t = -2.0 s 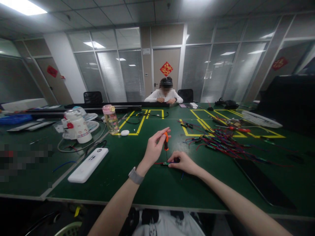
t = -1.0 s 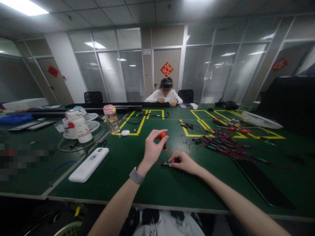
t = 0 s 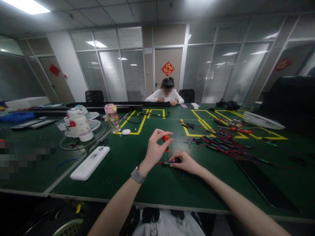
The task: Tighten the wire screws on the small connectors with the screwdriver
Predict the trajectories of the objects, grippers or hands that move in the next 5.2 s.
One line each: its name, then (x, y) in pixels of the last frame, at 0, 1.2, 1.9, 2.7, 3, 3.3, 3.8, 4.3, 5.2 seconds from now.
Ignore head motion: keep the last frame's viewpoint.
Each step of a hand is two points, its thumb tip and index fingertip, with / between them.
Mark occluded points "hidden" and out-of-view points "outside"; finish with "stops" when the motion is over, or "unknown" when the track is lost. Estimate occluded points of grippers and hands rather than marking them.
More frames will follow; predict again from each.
left hand: (171, 138)/(173, 133) (167, 135)/(172, 129) (171, 138)/(172, 132) (171, 138)/(172, 132) (168, 136)/(173, 130) (167, 135)/(170, 131) (170, 137)/(171, 133) (170, 137)/(170, 132) (166, 135)/(169, 128)

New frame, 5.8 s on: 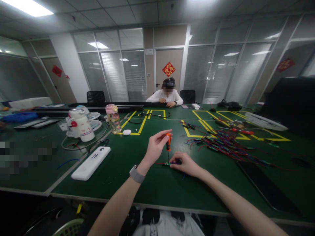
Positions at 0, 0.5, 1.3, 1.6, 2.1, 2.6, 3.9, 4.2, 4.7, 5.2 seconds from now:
left hand: (169, 136)/(172, 131) (169, 136)/(174, 131) (171, 139)/(176, 133) (170, 137)/(173, 132) (173, 142)/(174, 135) (169, 136)/(173, 133) (172, 139)/(172, 133) (169, 136)/(172, 130) (171, 139)/(172, 134) (171, 138)/(170, 134)

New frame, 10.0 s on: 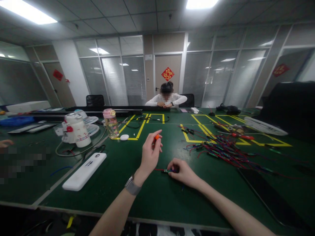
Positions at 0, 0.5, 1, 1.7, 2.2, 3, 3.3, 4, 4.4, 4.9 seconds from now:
orange and black screwdriver: (158, 144) (150, 165) (152, 165) (159, 150) (163, 153) (164, 153) (166, 154) (168, 159) stops
left hand: (160, 139)/(162, 131) (164, 172)/(165, 169) (165, 172)/(166, 171) (157, 135)/(159, 134) (162, 139)/(164, 138) (163, 140)/(166, 138) (167, 142)/(170, 140) (170, 146)/(176, 140) stops

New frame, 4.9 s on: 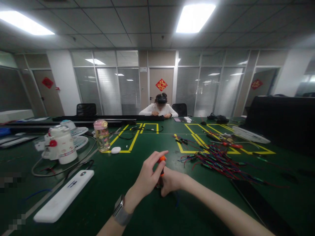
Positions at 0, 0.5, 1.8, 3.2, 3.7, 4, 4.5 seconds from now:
orange and black screwdriver: (162, 174) (161, 170) (159, 172) (159, 170) (159, 169) (158, 168) (153, 162)
left hand: (164, 161)/(169, 152) (159, 157)/(166, 151) (161, 158)/(164, 150) (162, 159)/(163, 147) (160, 159)/(162, 146) (159, 159)/(160, 145) (151, 153)/(152, 141)

